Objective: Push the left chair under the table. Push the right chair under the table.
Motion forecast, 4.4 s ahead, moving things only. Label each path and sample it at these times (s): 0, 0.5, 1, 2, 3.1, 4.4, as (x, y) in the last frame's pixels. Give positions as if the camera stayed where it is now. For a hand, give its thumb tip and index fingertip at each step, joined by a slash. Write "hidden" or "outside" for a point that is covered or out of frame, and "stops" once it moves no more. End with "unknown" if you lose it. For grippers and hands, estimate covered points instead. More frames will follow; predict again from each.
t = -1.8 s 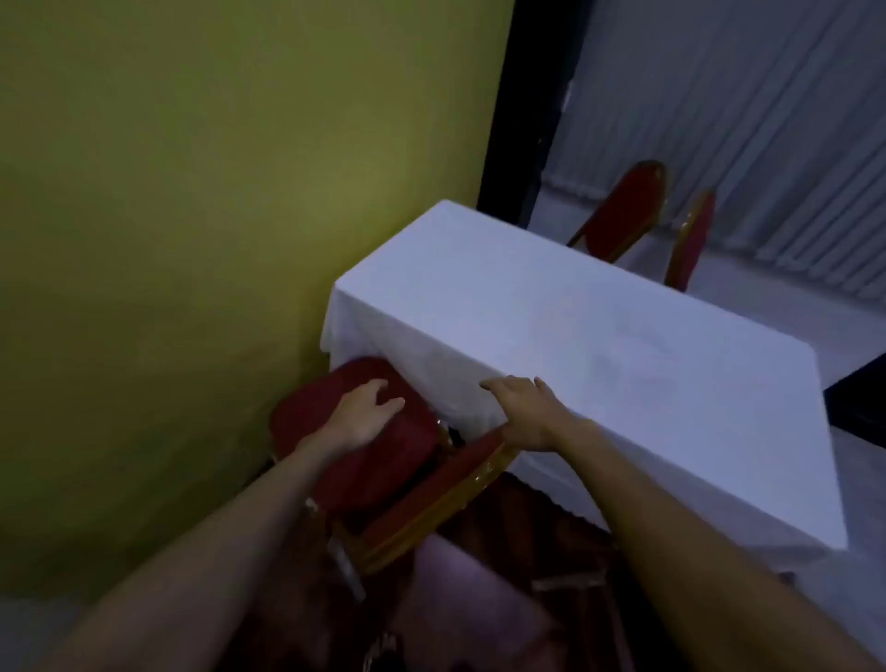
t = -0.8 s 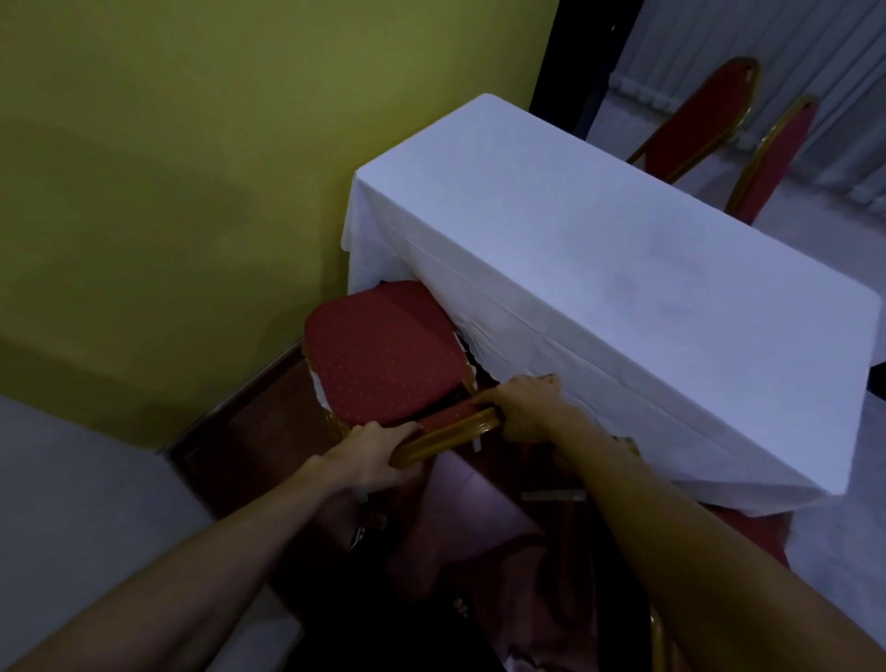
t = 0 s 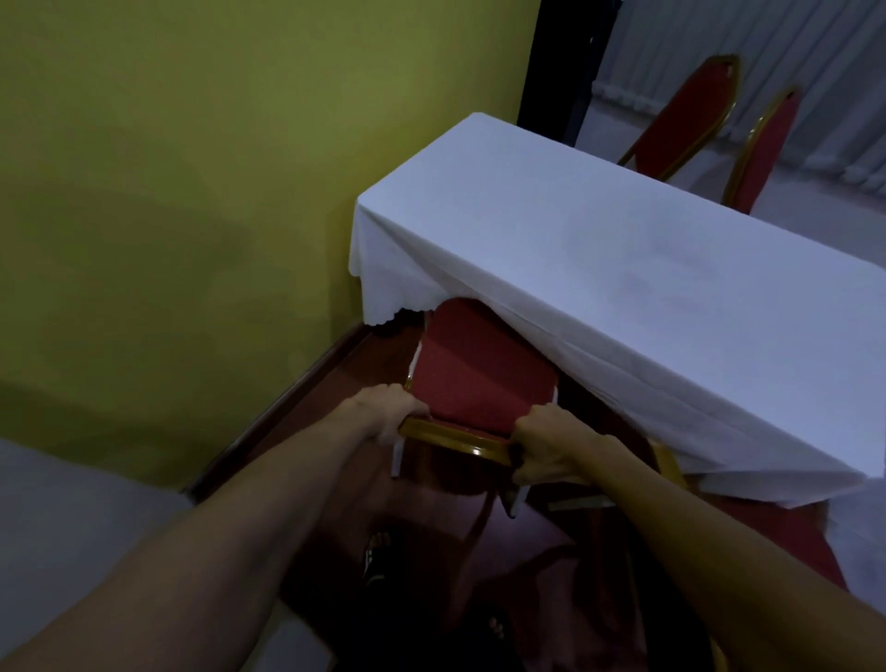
red padded chair with gold frame: (473, 399) (458, 341) (429, 324) (425, 336) stops
red padded chair with gold frame: (761, 547) (761, 547) (761, 547) (761, 547) (761, 547) (591, 590)
left hand: (403, 432)/(424, 428) (375, 305)/(401, 304) (341, 272)/(368, 271) (332, 245)/(343, 243) (665, 455)/(717, 441) (554, 665)/(582, 632)
right hand: (513, 476)/(525, 456) (461, 362)/(449, 331) (413, 322)/(407, 297) (414, 306)/(441, 291) (819, 557)/(811, 522) outside

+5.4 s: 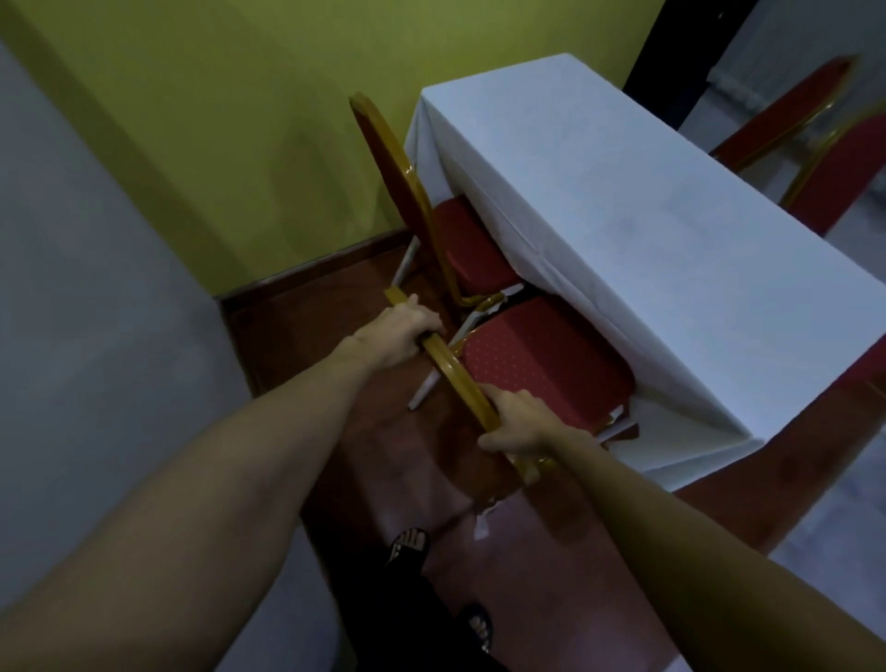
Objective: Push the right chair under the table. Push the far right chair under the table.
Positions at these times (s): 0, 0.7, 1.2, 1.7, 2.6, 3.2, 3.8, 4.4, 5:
red padded chair with gold frame: (512, 381) (535, 341) (539, 349) (546, 350) (550, 353) (548, 375) stops
left hand: (413, 345)/(439, 336) (482, 289)/(506, 285) (486, 288)/(508, 293) (503, 291)/(520, 292) (514, 277)/(538, 276) (591, 247)/(569, 237) (881, 270)/(869, 257) outside outside
right hand: (477, 439)/(474, 382) (550, 372)/(546, 333) (558, 371)/(557, 336) (575, 370)/(569, 334) (587, 362)/(580, 326) (653, 309)/(687, 294) outside outside outside

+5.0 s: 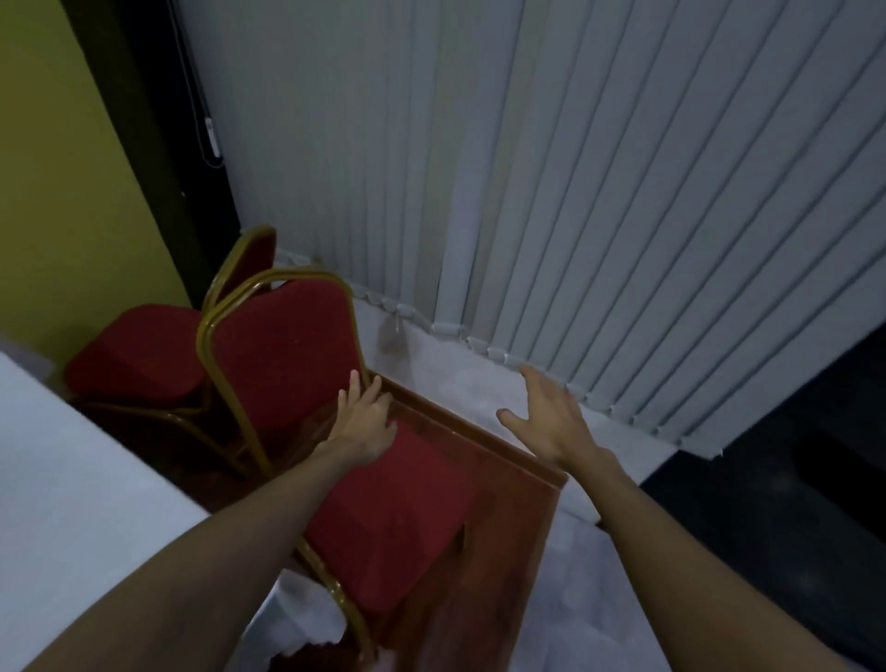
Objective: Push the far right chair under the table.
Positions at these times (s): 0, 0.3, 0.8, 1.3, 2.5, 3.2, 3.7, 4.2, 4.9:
red padded chair with gold frame: (180, 346) (180, 346) (180, 346) (180, 346) (208, 287) (212, 297) (192, 325) (161, 315) (139, 314)
left hand: (393, 419)/(393, 391) (426, 362)/(409, 333) (428, 277)/(401, 262) (399, 242)/(374, 232) (240, 267)/(230, 269) (254, 266)/(246, 271) (240, 265)/(220, 271) (203, 254)/(182, 261) (173, 251)/(146, 254)
right hand: (500, 409)/(523, 364) (516, 326)/(520, 294) (480, 253)/(470, 222) (422, 224)/(403, 201) (266, 243)/(243, 253) (260, 228)/(244, 250) (194, 235)/(186, 255) (154, 230)/(148, 247) (121, 227)/(112, 244)

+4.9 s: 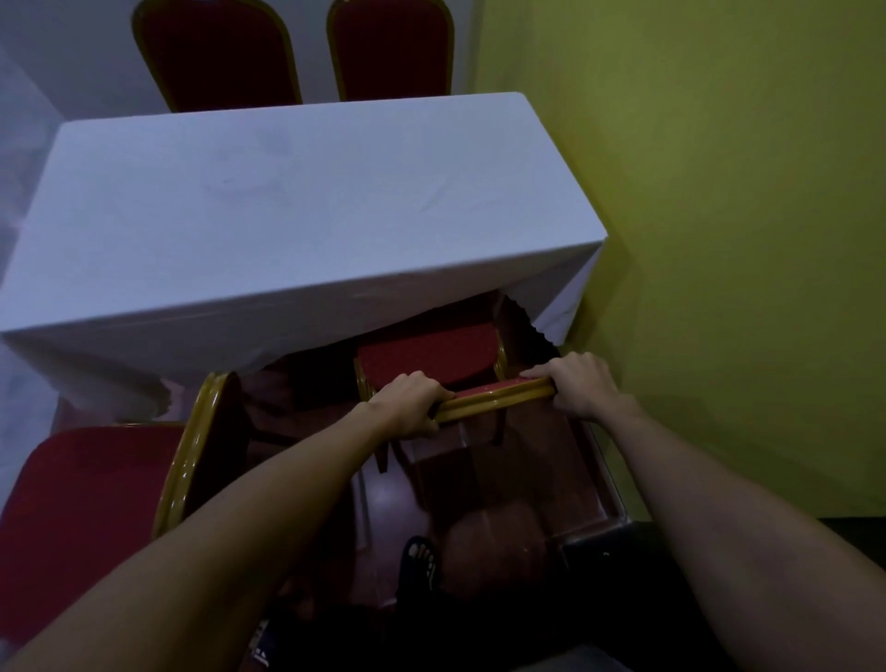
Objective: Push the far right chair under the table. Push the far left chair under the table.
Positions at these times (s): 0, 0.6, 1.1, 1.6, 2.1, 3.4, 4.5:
red padded chair with gold frame: (450, 381) (453, 403) (468, 387) (480, 389) (460, 389) stops
red padded chair with gold frame: (145, 492) (145, 492) (145, 492) (145, 492) (145, 492) (180, 567) (247, 554)
left hand: (438, 426)/(463, 392) (430, 470)/(446, 439) (465, 441)/(485, 405) (491, 454)/(504, 408) (276, 393)/(217, 338) outside/(162, 656) outside
right hand: (554, 386)/(520, 364) (547, 433)/(514, 404) (587, 406)/(546, 384) (604, 407)/(570, 383) (439, 380)/(413, 338) (253, 553)/(217, 566) (312, 669)/(319, 634)

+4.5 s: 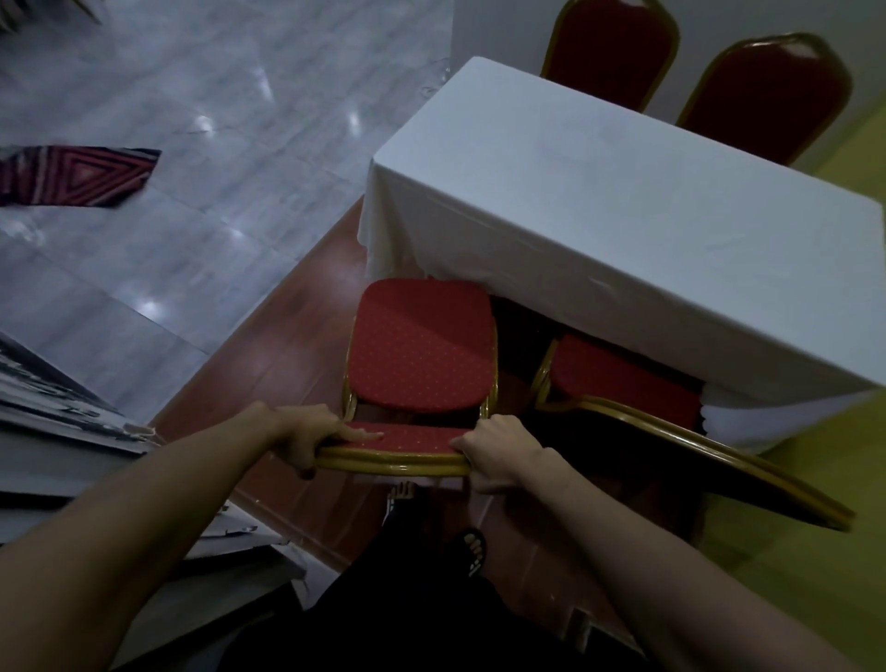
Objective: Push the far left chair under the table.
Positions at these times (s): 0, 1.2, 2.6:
red padded chair with gold frame: (415, 391) (445, 296) (436, 291)
left hand: (317, 468)/(386, 429) (350, 276)/(364, 279) (358, 278)/(368, 280)
right hand: (461, 470)/(470, 457) (457, 344)/(448, 307) (477, 338)/(469, 307)

